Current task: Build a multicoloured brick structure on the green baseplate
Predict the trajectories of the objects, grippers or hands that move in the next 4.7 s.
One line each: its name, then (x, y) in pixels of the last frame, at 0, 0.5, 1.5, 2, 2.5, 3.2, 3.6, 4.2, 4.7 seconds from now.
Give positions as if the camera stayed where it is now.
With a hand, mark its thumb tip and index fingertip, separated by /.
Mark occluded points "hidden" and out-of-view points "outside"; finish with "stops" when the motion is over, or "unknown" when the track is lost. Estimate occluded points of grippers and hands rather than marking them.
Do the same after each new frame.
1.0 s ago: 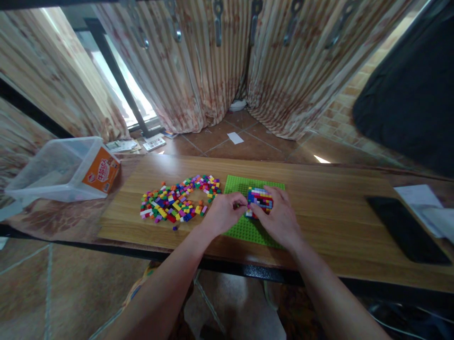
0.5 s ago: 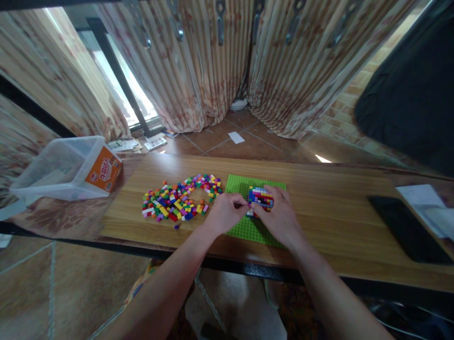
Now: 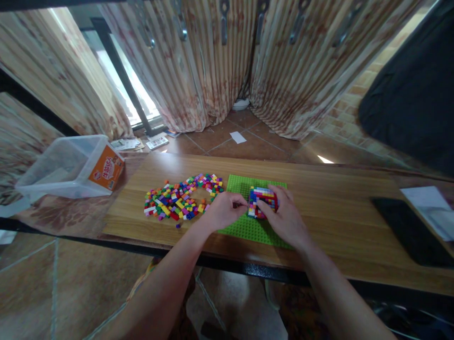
white brick: hidden (219, 215) (218, 215) (230, 203) (245, 208) (254, 208) stops
left hand: (245, 208)/(248, 213) (206, 209)/(210, 207) (215, 221)/(219, 214) (230, 211)/(232, 207) (242, 212)/(254, 211) (250, 207)/(252, 213) (250, 208)/(253, 211) (250, 208)/(252, 213) (253, 211)/(248, 210)
right hand: (260, 201)/(266, 187) (257, 211)/(263, 190) (256, 210)/(263, 189) (257, 211)/(263, 189) (256, 211)/(263, 188) (254, 210)/(262, 189) (261, 207)/(262, 189) stops

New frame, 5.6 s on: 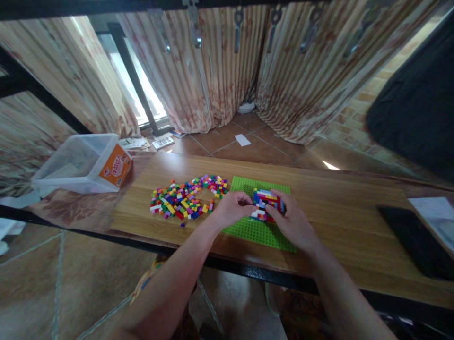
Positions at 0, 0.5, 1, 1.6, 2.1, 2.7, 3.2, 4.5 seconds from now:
left hand: (257, 210)/(253, 209) (211, 202)/(213, 200) (208, 205)/(217, 206) (212, 197)/(215, 200) (226, 201)/(227, 203) (252, 217)/(252, 212) (250, 216)/(251, 212) (254, 218)/(252, 216)

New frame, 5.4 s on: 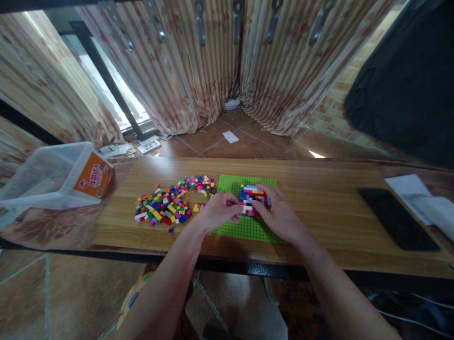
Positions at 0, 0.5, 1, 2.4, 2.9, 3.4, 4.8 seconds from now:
left hand: (242, 210)/(242, 212) (243, 209)/(241, 212) (237, 203)/(236, 210) (210, 191)/(215, 186) (197, 198)/(207, 191) (205, 192)/(208, 191) (241, 193)/(240, 192)
right hand: (254, 201)/(254, 187) (253, 200)/(254, 187) (254, 201)/(255, 187) (254, 202)/(255, 189) (254, 202)/(254, 188) (254, 201)/(255, 187) (254, 205)/(249, 200)

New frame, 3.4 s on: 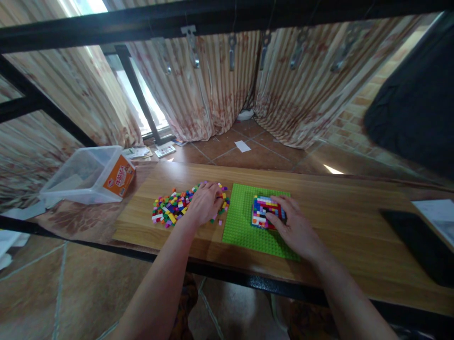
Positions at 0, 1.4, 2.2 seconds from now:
left hand: (219, 199)/(222, 199) (256, 203)/(254, 202) (248, 203)/(248, 202)
right hand: (268, 212)/(269, 198) (268, 216)/(263, 211) (262, 223)/(260, 222)

